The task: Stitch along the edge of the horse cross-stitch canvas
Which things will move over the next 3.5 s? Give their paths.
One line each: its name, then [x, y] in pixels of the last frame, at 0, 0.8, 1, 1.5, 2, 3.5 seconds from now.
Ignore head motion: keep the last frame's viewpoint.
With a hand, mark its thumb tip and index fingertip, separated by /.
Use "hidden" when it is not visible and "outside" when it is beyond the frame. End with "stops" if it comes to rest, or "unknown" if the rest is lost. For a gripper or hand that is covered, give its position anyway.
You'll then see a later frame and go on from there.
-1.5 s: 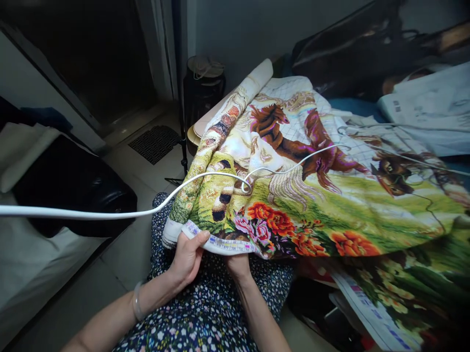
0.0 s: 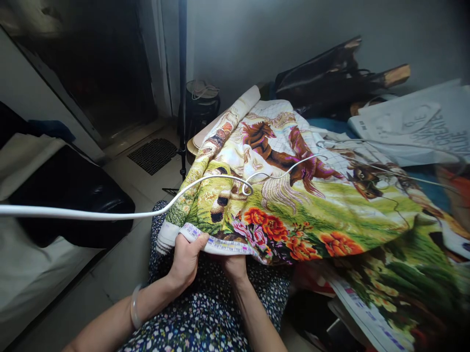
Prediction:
sewing needle with thread: hidden [218, 247] [209, 231] [263, 211] [284, 211] [209, 234]
left hand: [210, 232]/[201, 219] [210, 232]/[207, 225] [211, 232]/[207, 225] [209, 234]/[206, 222] [206, 231]/[201, 219] [207, 231]/[204, 220]

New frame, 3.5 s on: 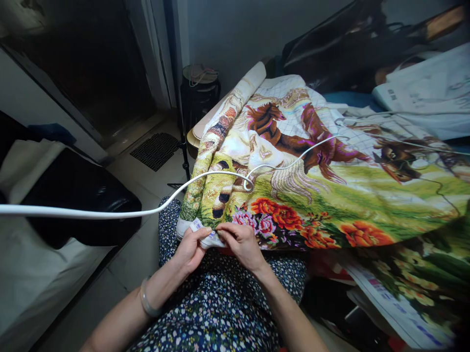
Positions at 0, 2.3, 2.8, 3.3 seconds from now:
right hand: [219, 231]/[215, 232] outside [196, 259]/[188, 259] [223, 234]/[215, 232]

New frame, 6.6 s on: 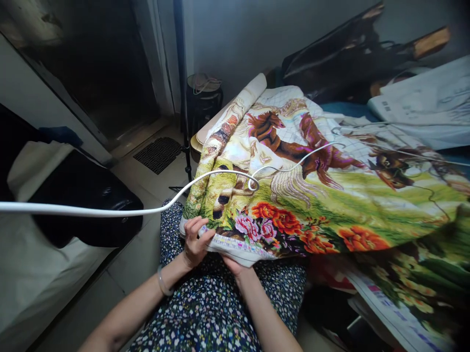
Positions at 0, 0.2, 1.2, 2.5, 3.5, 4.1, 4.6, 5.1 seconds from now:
sewing needle with thread: hidden hidden [236, 224] [236, 221] [237, 217] [413, 175] [242, 227] [241, 226]
left hand: [209, 236]/[212, 232] [211, 234]/[217, 232] [238, 213]/[231, 214] [239, 212]/[232, 213] [230, 211]/[235, 199] [231, 215]/[242, 217] [237, 225]/[239, 215] [238, 225]/[240, 215]

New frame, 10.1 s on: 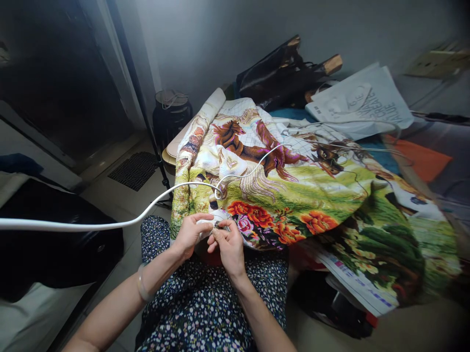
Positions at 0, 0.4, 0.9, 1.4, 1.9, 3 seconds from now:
horse cross-stitch canvas: [264, 177] [263, 177] [265, 175] [269, 169] [270, 167] [274, 169]
sewing needle with thread: [216, 226] [216, 226] [309, 183] hidden hidden hidden
small orange thread snips: hidden hidden hidden hidden [319, 161] [243, 224]
left hand: [215, 225]/[212, 218] [214, 228]/[217, 218] [223, 232]/[225, 230] [245, 214]/[237, 220] [244, 208]/[234, 216] [240, 210]/[230, 216]
right hand: [214, 228]/[219, 227] [219, 228]/[216, 228] [302, 184]/[299, 189] [275, 185]/[272, 189] [319, 166]/[323, 165] [238, 220]/[252, 230]

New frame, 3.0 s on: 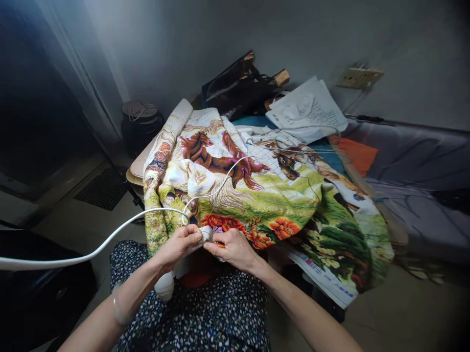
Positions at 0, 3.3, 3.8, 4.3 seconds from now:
horse cross-stitch canvas: [235, 186] [232, 189] [232, 194] [231, 195]
small orange thread snips: [214, 242] [276, 203] stops
left hand: [205, 234]/[198, 240] outside [199, 257]/[206, 254] [189, 255]/[198, 248]
right hand: [205, 243]/[222, 249] [260, 265]/[255, 258] [265, 292]/[261, 272] [281, 276]/[275, 263]

